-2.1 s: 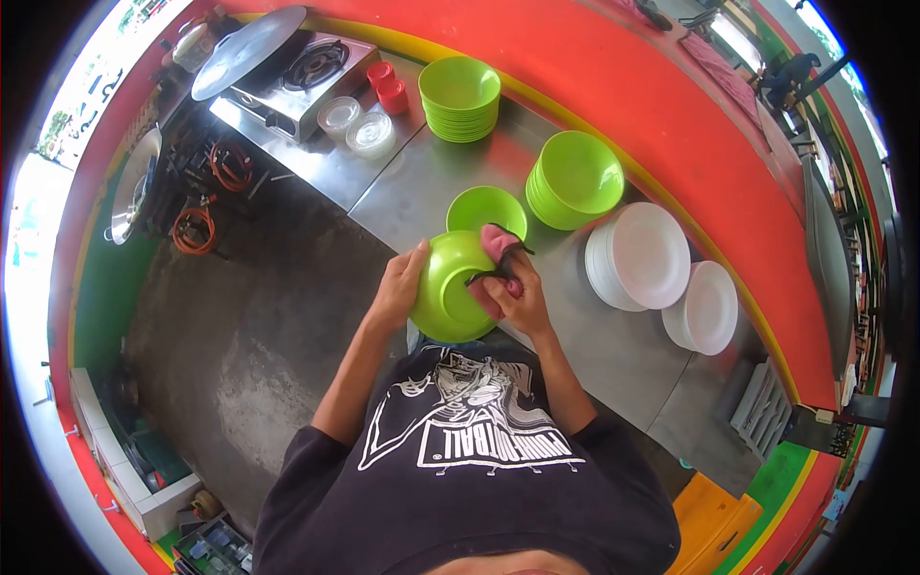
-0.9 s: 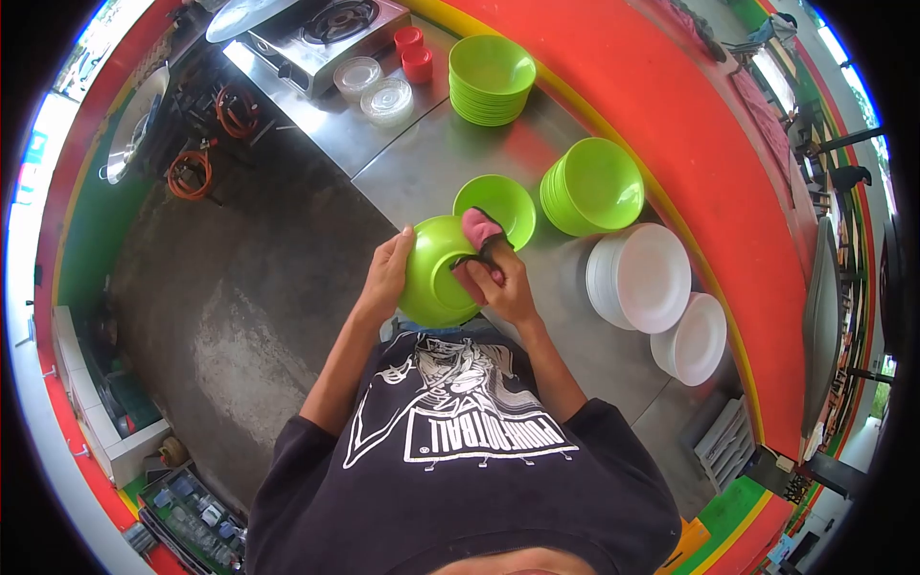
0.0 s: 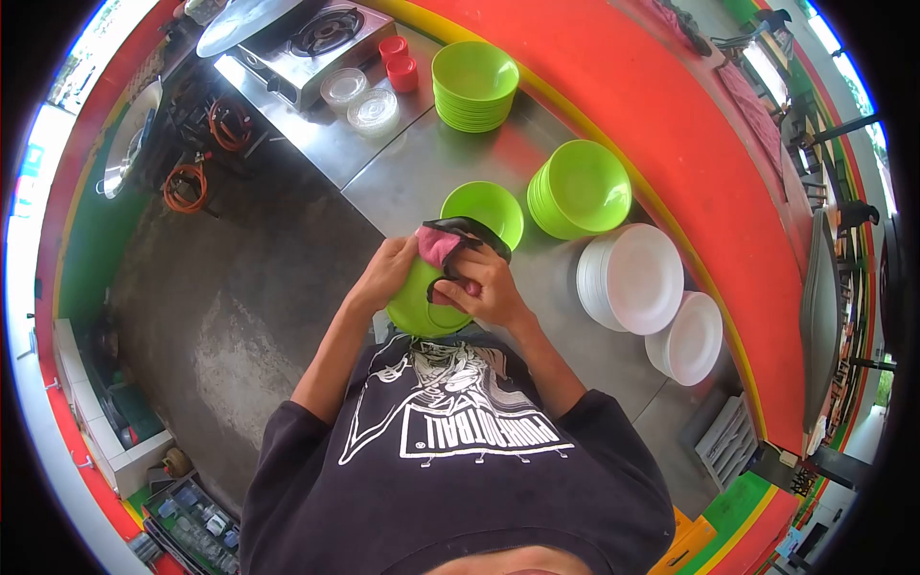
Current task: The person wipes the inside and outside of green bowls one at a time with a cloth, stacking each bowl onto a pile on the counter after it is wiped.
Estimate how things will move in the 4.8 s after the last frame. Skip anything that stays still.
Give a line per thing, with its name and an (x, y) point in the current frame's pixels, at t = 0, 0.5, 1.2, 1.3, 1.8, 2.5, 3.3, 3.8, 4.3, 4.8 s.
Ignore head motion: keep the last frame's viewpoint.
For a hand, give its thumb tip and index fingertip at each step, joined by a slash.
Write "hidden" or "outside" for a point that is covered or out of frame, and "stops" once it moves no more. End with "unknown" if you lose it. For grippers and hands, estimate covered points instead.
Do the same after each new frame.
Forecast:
green plastic bowl: (431, 287) (431, 225) (481, 250) (486, 256) (480, 242) (479, 220) (480, 208) stops
pink cloth with black trim: (451, 250) (460, 261) (508, 251) (508, 246) (535, 245) (527, 238) (504, 182) (499, 162) (495, 143) (506, 135)
green plastic bowl: (474, 72) (474, 72) (474, 72) (474, 72) (474, 72) (474, 72) (474, 72) (476, 72) (468, 43) (418, 108)
left hand: (421, 229)/(437, 255) (377, 212)/(413, 212) (441, 224)/(435, 265) (449, 230)/(445, 251) (442, 238)/(431, 215) (446, 219)/(445, 207) (441, 87)/(424, 88) (443, 66)/(437, 53) (439, 38)/(440, 29) (370, 103)/(389, 105)
right hand: (442, 282)/(444, 256) (431, 296)/(439, 269) (526, 208)/(492, 212) (530, 220)/(499, 217) (520, 248)/(532, 229) (515, 232)/(526, 227) (505, 176)/(510, 171) (506, 150)/(511, 149) (508, 139)/(509, 130) (510, 143)/(518, 126)

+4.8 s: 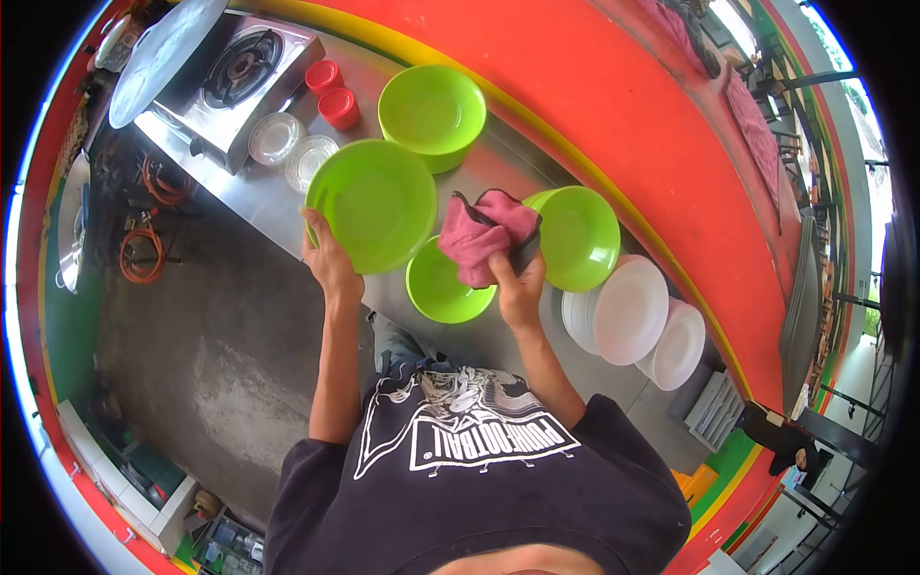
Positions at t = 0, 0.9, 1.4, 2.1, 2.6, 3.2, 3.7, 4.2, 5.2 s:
pink cloth with black trim: (486, 234) (452, 363) (453, 389) (442, 409) (437, 411) (466, 369) (449, 387) (472, 379) (438, 376)
green plastic bowl: (371, 206) (474, 340) (474, 363) (463, 406) (468, 397) (466, 412) (467, 407) (471, 416) (460, 358)
left hand: (310, 210)/(333, 195) (431, 317)/(440, 310) (446, 362)/(447, 334) (431, 393)/(438, 361) (431, 391)/(432, 356) (437, 390)/(444, 364) (438, 384)/(447, 354) (448, 396)/(455, 365) (425, 334)/(437, 314)
right hand: (493, 250)/(499, 216) (448, 400)/(451, 379) (446, 411)/(452, 394) (449, 429)/(450, 410) (437, 437)/(439, 410) (452, 402)/(455, 375) (438, 421)/(435, 389) (455, 410)/(459, 385) (423, 423)/(425, 373)

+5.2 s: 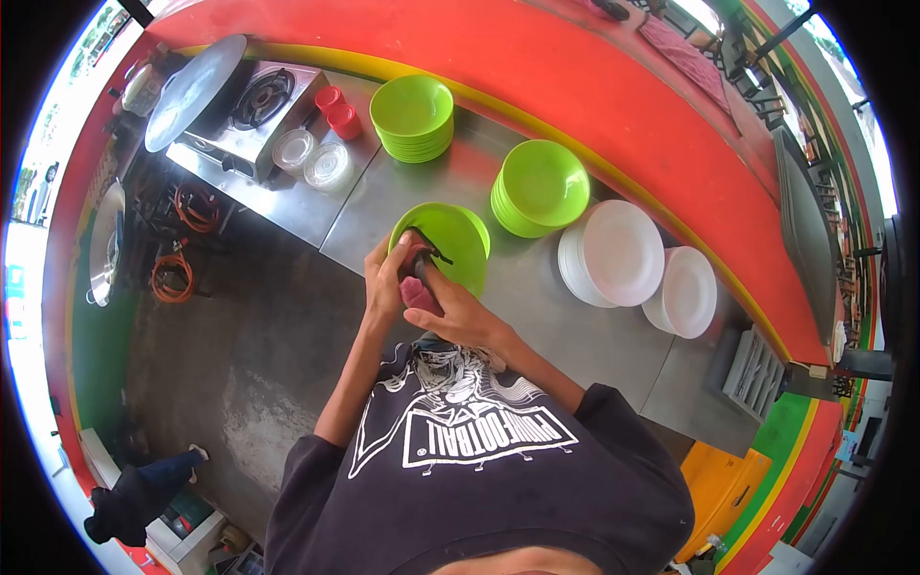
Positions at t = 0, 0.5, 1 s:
green plastic bowl: (437, 256) (410, 258) (419, 257)
left hand: (405, 236)/(418, 229) (374, 233)/(393, 226) (382, 238)/(401, 231)
right hand: (406, 316)/(409, 278) (414, 330)/(413, 278) (419, 334)/(411, 284)

